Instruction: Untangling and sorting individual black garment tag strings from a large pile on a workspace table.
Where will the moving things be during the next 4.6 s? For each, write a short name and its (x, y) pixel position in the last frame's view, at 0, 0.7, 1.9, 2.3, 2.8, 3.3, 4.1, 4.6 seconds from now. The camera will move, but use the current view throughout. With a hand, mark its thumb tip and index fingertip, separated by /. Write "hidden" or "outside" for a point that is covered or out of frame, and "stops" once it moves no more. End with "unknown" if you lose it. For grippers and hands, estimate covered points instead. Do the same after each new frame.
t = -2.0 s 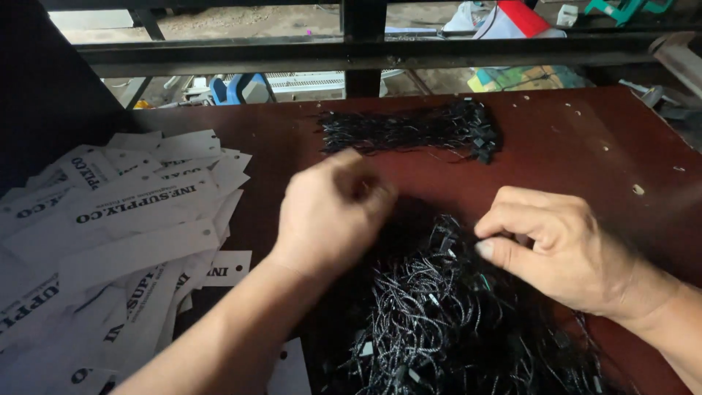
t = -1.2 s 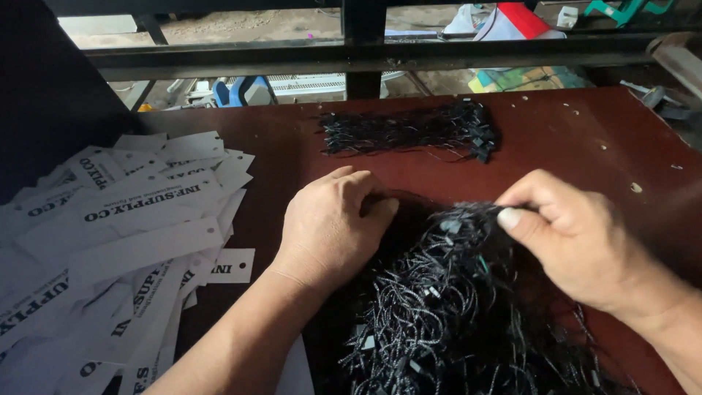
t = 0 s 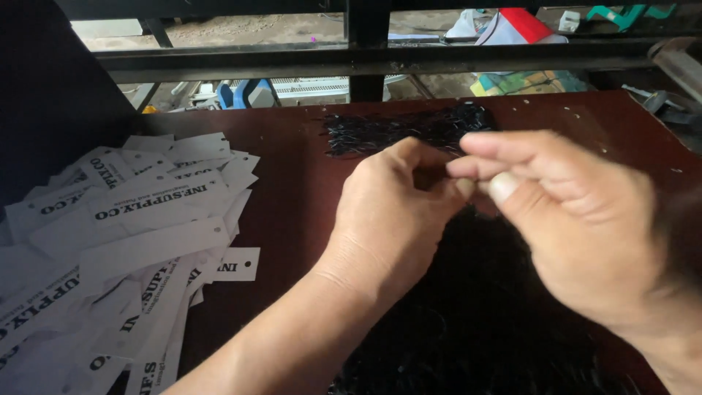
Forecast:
black tag string: (474, 187) (468, 184) (429, 168) (419, 133) (413, 129) hidden hidden hidden
left hand: (470, 182)/(459, 181) (461, 178)/(449, 192) (330, 173)/(333, 181) (328, 138)/(322, 146) (329, 131)/(326, 134) (303, 150)/(310, 140) (396, 211)/(383, 202) (396, 210)/(383, 217)
right hand: (491, 184)/(468, 145) (451, 198)/(442, 178) (531, 164)/(523, 167) (507, 130)/(501, 130) (495, 131)/(488, 130) (509, 163)/(494, 155) (471, 219)/(481, 229) (491, 213)/(485, 203)

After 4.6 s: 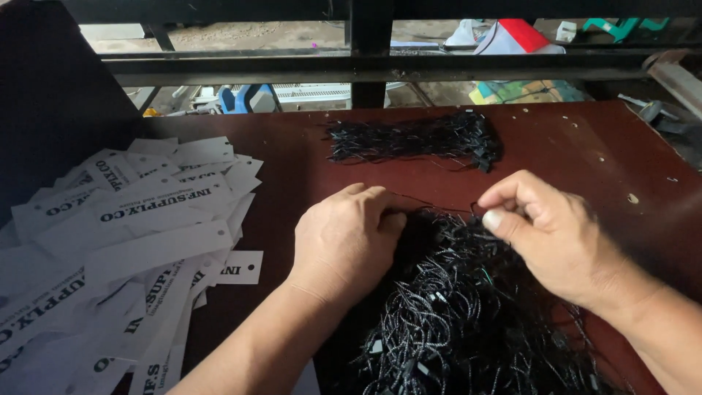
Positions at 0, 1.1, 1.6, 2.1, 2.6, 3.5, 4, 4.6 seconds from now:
black tag string: (474, 213) (514, 183) (503, 180) (504, 210) (509, 187) (444, 169) (420, 134) (416, 133)
left hand: (398, 216)/(385, 223) (476, 238)/(456, 252) (465, 175)/(476, 180) (402, 261)/(413, 254) (489, 246)/(518, 247) (358, 171)/(344, 191) (348, 144)/(349, 144) (343, 143)/(343, 126)
right hand: (492, 221)/(486, 210) (566, 135)/(560, 118) (552, 175)/(541, 171) (587, 170)/(583, 158) (525, 150)/(521, 143) (537, 162)/(533, 168) (493, 128)/(488, 124) (499, 130)/(484, 125)

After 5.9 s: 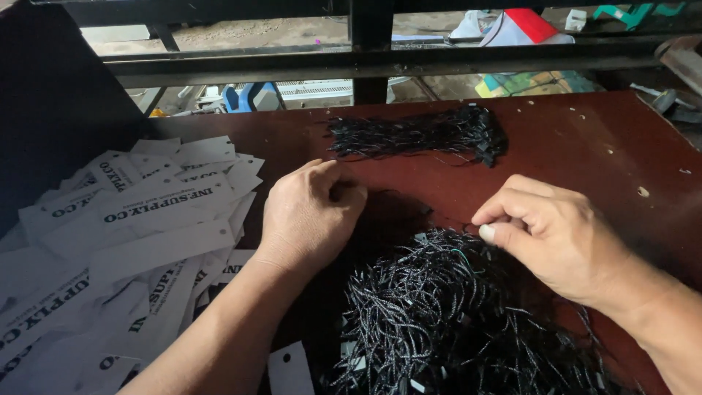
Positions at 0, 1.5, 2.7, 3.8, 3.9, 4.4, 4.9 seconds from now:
black tag string: (465, 227) (428, 179) hidden hidden hidden hidden hidden
left hand: (355, 191)/(359, 195) (341, 188)/(332, 199) (336, 147)/(342, 153) (387, 238)/(384, 224) (387, 238)/(387, 218) (384, 234)/(382, 219) (418, 176)/(400, 150)
right hand: (486, 229)/(478, 228) (521, 180)/(520, 185) (474, 169)/(454, 169) (465, 227)/(461, 234) (468, 235)/(439, 223) (472, 228)/(454, 226) (479, 205)/(471, 191)

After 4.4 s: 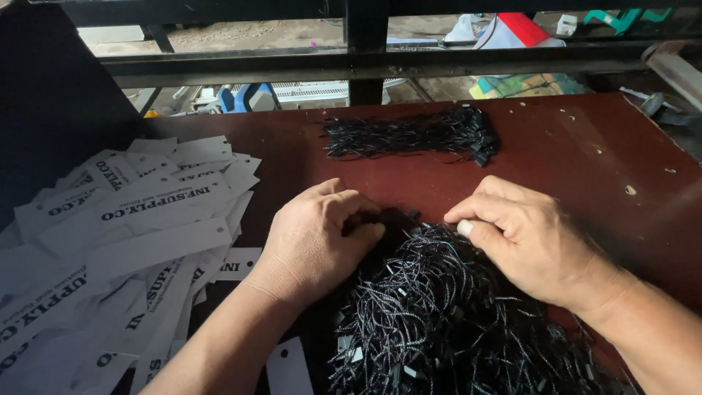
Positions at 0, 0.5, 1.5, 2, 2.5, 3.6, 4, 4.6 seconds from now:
black tag string: hidden (457, 201) (417, 168) (411, 144) hidden hidden hidden hidden
black tag string: hidden hidden hidden hidden hidden (480, 216) (461, 173) (415, 181)
left hand: (379, 231)/(378, 217) (411, 171)/(395, 148) (323, 181)/(323, 186) (336, 150)/(335, 150) (405, 216)/(379, 226) (395, 199)/(356, 185) (468, 175)/(469, 193) (335, 188)/(327, 201)
right hand: (466, 225)/(447, 222) (472, 202)/(464, 188) (507, 159)/(506, 168) (485, 142)/(482, 140) (461, 235)/(448, 227) (498, 201)/(488, 192) (461, 148)/(455, 140) (506, 180)/(494, 173)

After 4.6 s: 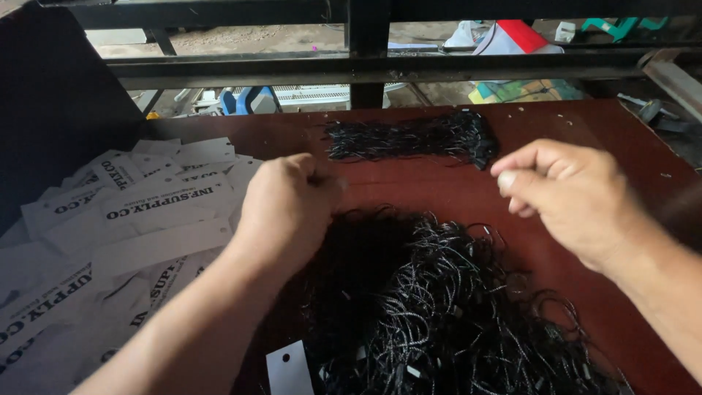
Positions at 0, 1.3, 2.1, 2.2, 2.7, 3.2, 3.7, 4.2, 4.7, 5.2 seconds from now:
black tag string: (417, 181) (410, 139) hidden hidden hidden hidden hidden hidden hidden hidden
black tag string: hidden hidden hidden hidden hidden (490, 209) (469, 178) (452, 207) (462, 221) (498, 194)
left hand: (339, 187)/(330, 199) (339, 142)/(330, 145) (399, 224)/(386, 232) (396, 225)/(380, 236) (387, 220)/(383, 234) (395, 223)/(390, 227) (454, 194)/(415, 224) (415, 192)/(410, 219) (422, 202)/(406, 228) (449, 226)/(438, 250)
right hand: (507, 181)/(496, 174) (483, 137)/(478, 136) (480, 208)/(474, 214) (474, 222)/(470, 186) (484, 245)/(461, 231) (512, 210)/(498, 194) (495, 167)/(488, 155) (500, 220)/(496, 207) (502, 207)/(502, 217) (550, 147)/(540, 162)

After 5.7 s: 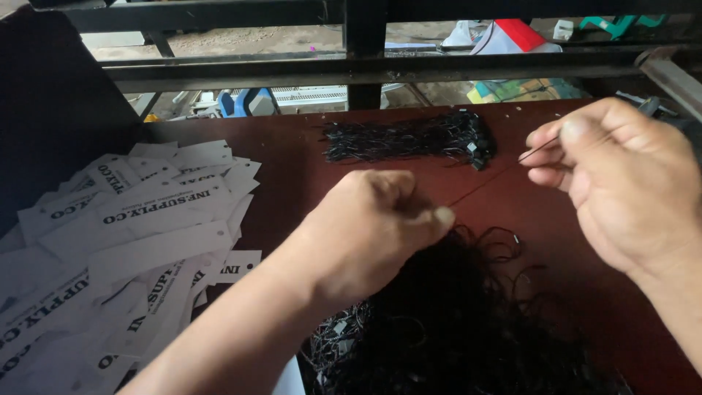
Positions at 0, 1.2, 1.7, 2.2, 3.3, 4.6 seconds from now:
black tag string: (491, 179) (497, 195) (476, 197) (510, 182) (412, 165) hidden
left hand: (452, 217)/(401, 235) (396, 242)/(429, 239) (398, 199)/(409, 147) (483, 179)/(484, 185) (328, 165)/(333, 172) (360, 189)/(348, 200)
right hand: (565, 126)/(557, 138) (614, 143)/(620, 145) (548, 169)/(546, 171) (558, 164)/(557, 154) (490, 171)/(491, 170) (467, 257)/(454, 227)

